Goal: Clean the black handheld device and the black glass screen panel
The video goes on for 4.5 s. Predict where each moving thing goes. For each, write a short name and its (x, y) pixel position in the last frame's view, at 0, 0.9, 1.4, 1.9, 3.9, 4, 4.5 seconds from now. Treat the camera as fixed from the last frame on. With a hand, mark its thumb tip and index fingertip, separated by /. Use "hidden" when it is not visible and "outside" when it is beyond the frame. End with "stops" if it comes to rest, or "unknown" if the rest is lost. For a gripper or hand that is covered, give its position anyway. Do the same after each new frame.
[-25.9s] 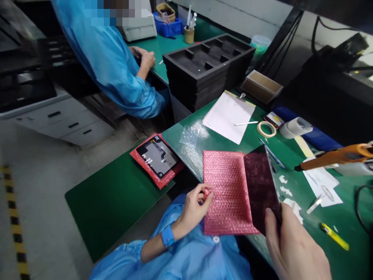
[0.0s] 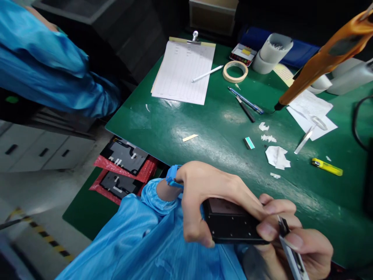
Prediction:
black handheld device: (234, 222) (252, 249) (256, 247) (258, 242) (268, 236) (260, 233) (255, 230)
silver utility knife: (293, 253) hidden hidden (321, 277) (328, 277) (329, 278) (319, 276)
left hand: (211, 253)/(251, 237) (208, 261)/(275, 264) (226, 270)/(278, 265) outside/(279, 261) unknown

